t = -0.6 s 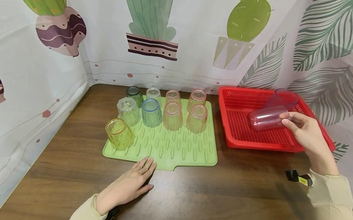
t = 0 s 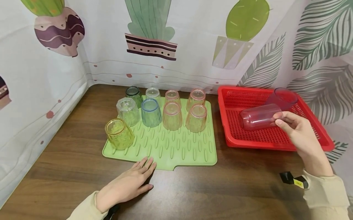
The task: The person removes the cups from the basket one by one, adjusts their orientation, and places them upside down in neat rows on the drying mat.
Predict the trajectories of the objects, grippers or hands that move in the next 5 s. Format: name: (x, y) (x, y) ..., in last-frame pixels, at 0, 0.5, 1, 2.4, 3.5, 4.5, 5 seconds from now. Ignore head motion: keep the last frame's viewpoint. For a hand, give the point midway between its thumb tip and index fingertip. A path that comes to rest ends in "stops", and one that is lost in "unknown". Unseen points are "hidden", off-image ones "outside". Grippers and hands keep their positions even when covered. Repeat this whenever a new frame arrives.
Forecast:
smoky pink translucent glass: (260, 117) (253, 117) (246, 118) (222, 124) (212, 128) (174, 135) (167, 138)
right hand: (268, 120) (263, 120) (255, 121) (231, 128) (221, 133) (218, 136) (218, 137)

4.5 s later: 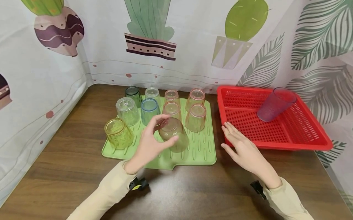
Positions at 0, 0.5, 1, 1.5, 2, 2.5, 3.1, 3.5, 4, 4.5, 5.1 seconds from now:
smoky pink translucent glass: (174, 134) (166, 137) (154, 138) (147, 137) (145, 137) stops
left hand: (170, 127) (165, 128) (154, 128) (146, 127) (144, 127) (144, 132) (156, 169) (155, 172) stops

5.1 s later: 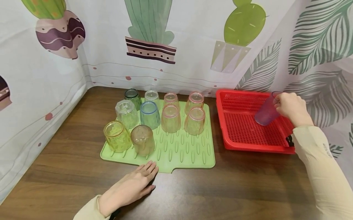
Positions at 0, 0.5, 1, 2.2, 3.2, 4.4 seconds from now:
tall blue textured tumbler: (269, 109) (268, 108) (269, 108) (266, 106) (263, 110) (257, 112)
right hand: (271, 104) (272, 102) (275, 102) (276, 100) (278, 102) (274, 109)

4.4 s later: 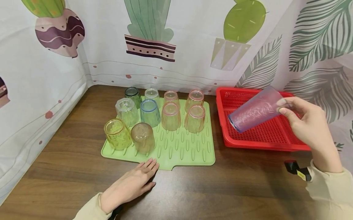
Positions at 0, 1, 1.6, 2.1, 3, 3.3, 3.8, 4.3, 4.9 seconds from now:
tall blue textured tumbler: (256, 109) (246, 115) (239, 119) (233, 122) (222, 124) (217, 127) (210, 130) (187, 135) (177, 137)
right hand: (274, 107) (263, 114) (257, 116) (251, 118) (240, 122) (237, 125) (229, 131) (225, 135) (222, 141)

